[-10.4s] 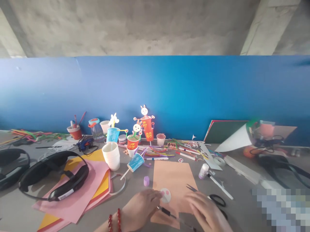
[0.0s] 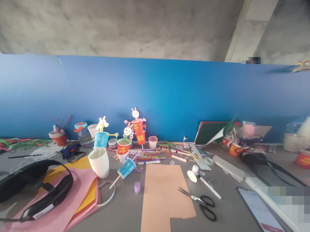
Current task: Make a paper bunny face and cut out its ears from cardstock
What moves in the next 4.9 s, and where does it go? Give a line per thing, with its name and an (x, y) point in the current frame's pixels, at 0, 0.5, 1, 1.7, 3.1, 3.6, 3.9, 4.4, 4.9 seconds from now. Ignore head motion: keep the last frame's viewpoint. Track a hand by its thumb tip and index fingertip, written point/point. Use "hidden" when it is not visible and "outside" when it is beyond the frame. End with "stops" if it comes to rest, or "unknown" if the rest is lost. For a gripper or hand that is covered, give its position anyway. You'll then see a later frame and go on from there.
white oval paper cutout with pink marks: (192, 176) (190, 176) (161, 198) (160, 197) (158, 194) (158, 194) (159, 195) (159, 198) (160, 198)
black gel pen with clear barrel: hidden (201, 188) (170, 196) (176, 195) (177, 190) (186, 176) (175, 187) (179, 193) (171, 187)

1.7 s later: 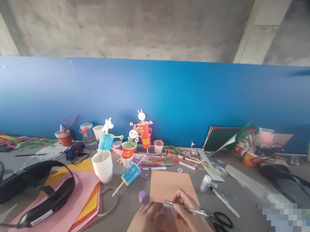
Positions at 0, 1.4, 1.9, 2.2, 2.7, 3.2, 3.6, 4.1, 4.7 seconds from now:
black gel pen with clear barrel: (186, 208) (190, 203) (200, 187) (185, 199) (190, 206) (180, 198) stops
left hand: (162, 226)/(165, 219) (174, 220)/(165, 231) unknown
right hand: (175, 204)/(175, 207) (172, 200)/(179, 216) (191, 179)/(192, 191) (172, 192)/(169, 194) (174, 199)/(168, 198) (169, 201)/(175, 203) stops

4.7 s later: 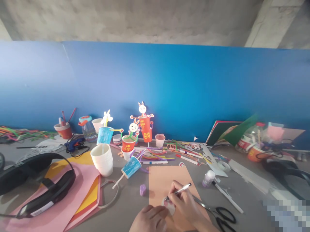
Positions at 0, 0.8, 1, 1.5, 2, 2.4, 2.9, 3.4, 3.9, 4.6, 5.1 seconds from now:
black gel pen with clear barrel: (179, 191) (180, 192) (181, 192) (181, 192) (184, 192) (180, 194) (186, 191) stops
right hand: (170, 193)/(174, 197) (171, 192)/(174, 198) (172, 191)/(175, 198) (171, 192)/(176, 197) (172, 193)/(178, 197) (170, 195)/(175, 200) (175, 191)/(181, 197) (174, 191)/(179, 197) (175, 190)/(180, 196) (175, 192)/(181, 198) (176, 192)/(181, 198)

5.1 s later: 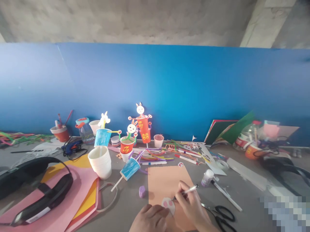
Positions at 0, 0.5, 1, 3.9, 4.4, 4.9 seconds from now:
black gel pen with clear barrel: (186, 192) (186, 192) (188, 191) (181, 170) stops
white marker with black tip: (227, 195) (227, 195) (227, 195) (242, 179) (192, 221) (210, 195)
left hand: (173, 227)/(165, 222) (171, 226)/(165, 223) (172, 227)/(165, 222) (157, 212)/(165, 210) (171, 231)/outside outside
right hand: (176, 193)/(181, 198) (176, 193)/(182, 198) (179, 191)/(185, 197) (239, 187)/(241, 192) unknown

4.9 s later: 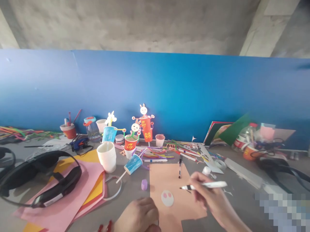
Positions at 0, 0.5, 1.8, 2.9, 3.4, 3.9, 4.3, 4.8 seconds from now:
white marker with black tip: (204, 186) (184, 191) hidden (181, 194) stops
left hand: (164, 231)/outside (169, 226)/(164, 221) (166, 228)/(163, 227) (167, 228)/(163, 225) (168, 228)/(163, 226) (167, 228)/(163, 227) stops
right hand: (192, 180)/(197, 191) (175, 194)/(178, 197) unknown

